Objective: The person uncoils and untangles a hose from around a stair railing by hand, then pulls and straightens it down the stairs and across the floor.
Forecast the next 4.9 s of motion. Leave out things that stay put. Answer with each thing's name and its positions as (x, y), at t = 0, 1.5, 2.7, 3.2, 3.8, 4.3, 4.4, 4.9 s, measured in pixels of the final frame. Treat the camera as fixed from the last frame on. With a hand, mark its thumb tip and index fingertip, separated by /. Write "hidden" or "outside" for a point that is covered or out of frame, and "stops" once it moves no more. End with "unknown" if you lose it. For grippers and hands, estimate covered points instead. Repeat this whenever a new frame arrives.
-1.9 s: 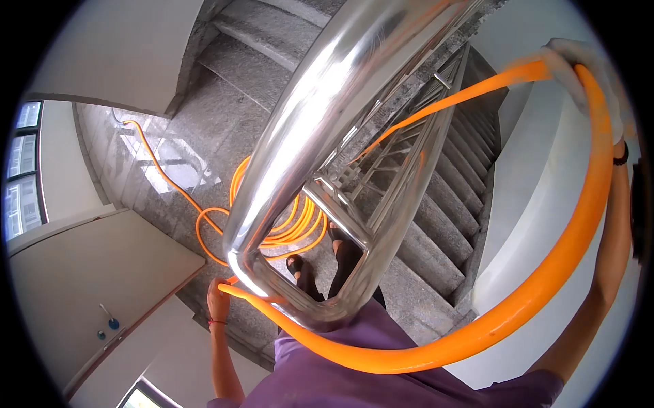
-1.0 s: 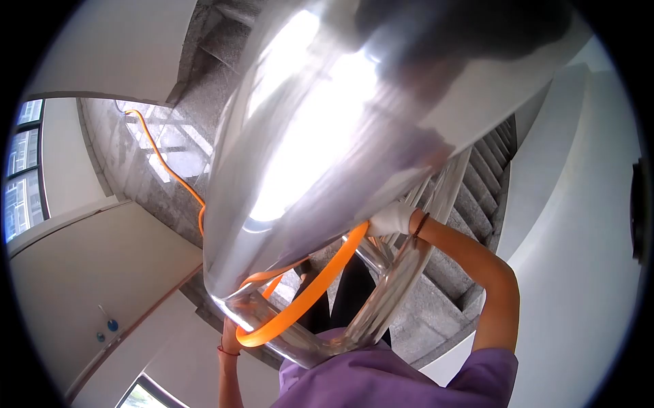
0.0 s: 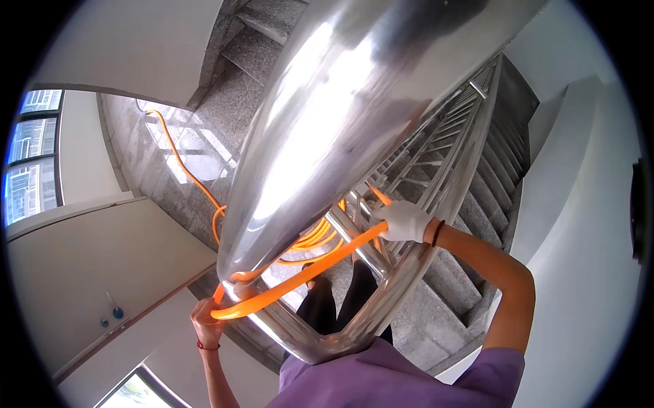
orange hose: (301, 277) (295, 283) (252, 274) (194, 291) (198, 295) (201, 295) (201, 295) (224, 262)
left hand: (225, 306)/(218, 309) (203, 306)/(204, 292) (217, 331)/(214, 323) (197, 352)/(195, 348) (185, 356)/(184, 354) stops
right hand: (380, 230)/(385, 223) (414, 212)/(417, 206) (302, 262)/(310, 260) (266, 297)/(258, 287) (265, 291)/(262, 276) (231, 340)/(226, 326) (200, 353)/(192, 344) (226, 285)/(221, 261)

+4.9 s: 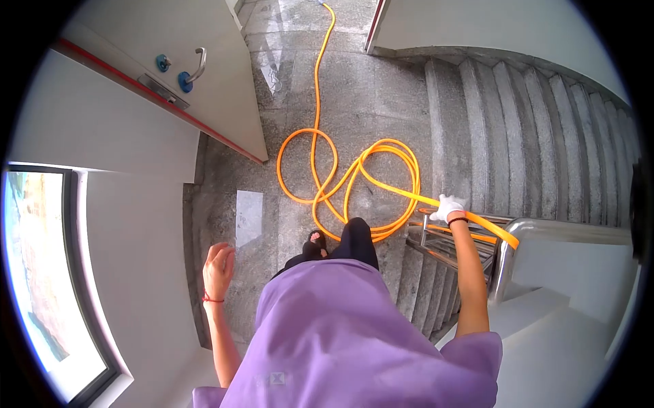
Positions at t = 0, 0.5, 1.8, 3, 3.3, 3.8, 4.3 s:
orange hose: (393, 190) (376, 175) (345, 8) stops
right hand: (432, 215)/(443, 199) (398, 176)/(405, 170) outside outside outside outside outside

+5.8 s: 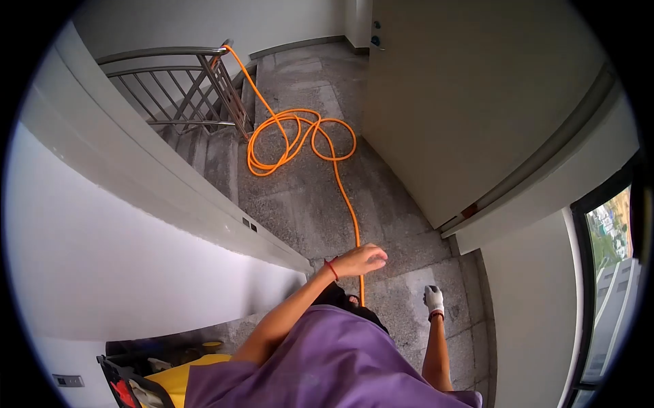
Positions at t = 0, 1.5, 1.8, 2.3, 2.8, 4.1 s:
orange hose: (296, 138) (296, 138) (250, 79) (247, 39) (234, 51) (235, 35)
left hand: (382, 264)/(382, 259) (264, 128)/(265, 135) (252, 89)/(249, 91) (264, 53)/(260, 58) (239, 37)/(235, 42) (239, 32)/(237, 33)
right hand: (424, 287)/(424, 288) (258, 57)/(261, 59) (242, 74)/(244, 75) (233, 23)/(231, 29) (256, 51)/(254, 56) (214, 49)/(215, 48)

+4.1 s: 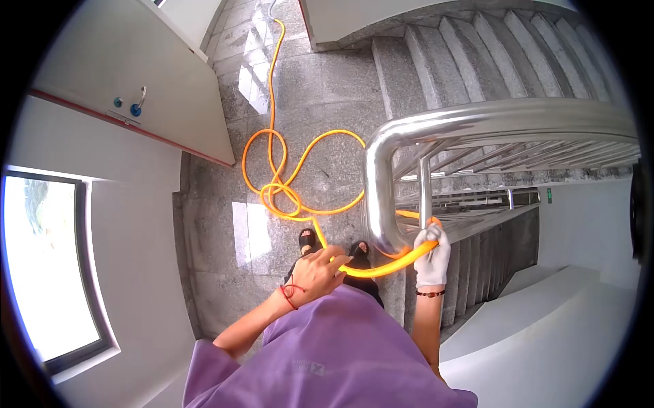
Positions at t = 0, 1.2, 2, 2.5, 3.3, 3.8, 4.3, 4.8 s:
orange hose: (363, 272) (334, 260) (372, 274) (388, 214) (393, 194) (343, 188) (358, 180) (356, 163)
left hand: (344, 273)/(350, 257) (307, 259)/(310, 236) (348, 281)/(363, 249) (365, 224)/(360, 213) (398, 214)/(393, 202) (419, 213)/(417, 205) (343, 270)/(352, 257) (258, 253)/(261, 248)
right hand: (438, 227)/(437, 225) (433, 230)/(435, 231) (431, 227)/(431, 221) (383, 229)/(392, 208) (415, 248)/(421, 232) (445, 219)/(460, 205) (413, 191)/(416, 192) (424, 167)/(427, 171)

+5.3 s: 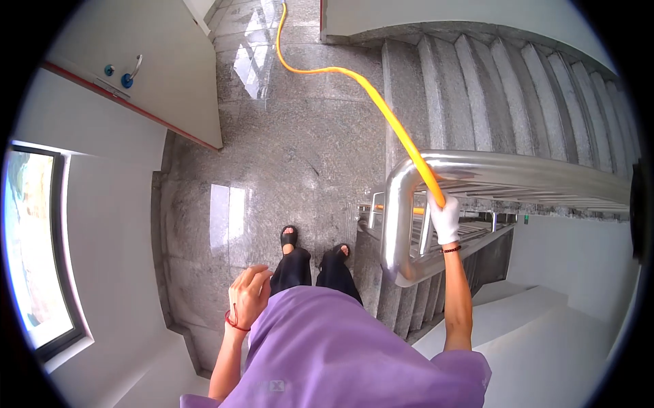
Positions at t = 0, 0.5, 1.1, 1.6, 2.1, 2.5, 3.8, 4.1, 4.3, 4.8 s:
orange hose: (383, 110) (379, 114) (379, 121) (355, 109) (281, 17) (281, 17) hidden hidden hidden hidden
left hand: (267, 279)/(269, 274) (273, 269)/(275, 264) (264, 270)/(266, 267) (184, 226)/(185, 222) (194, 39)/(197, 36) (184, 69)/(182, 72) outside outside outside outside
right hand: (429, 192)/(432, 195) (429, 202)/(430, 206) (426, 194)/(430, 197) (425, 189)/(434, 184) (453, 29)/(469, 39) outside outside outside outside outside

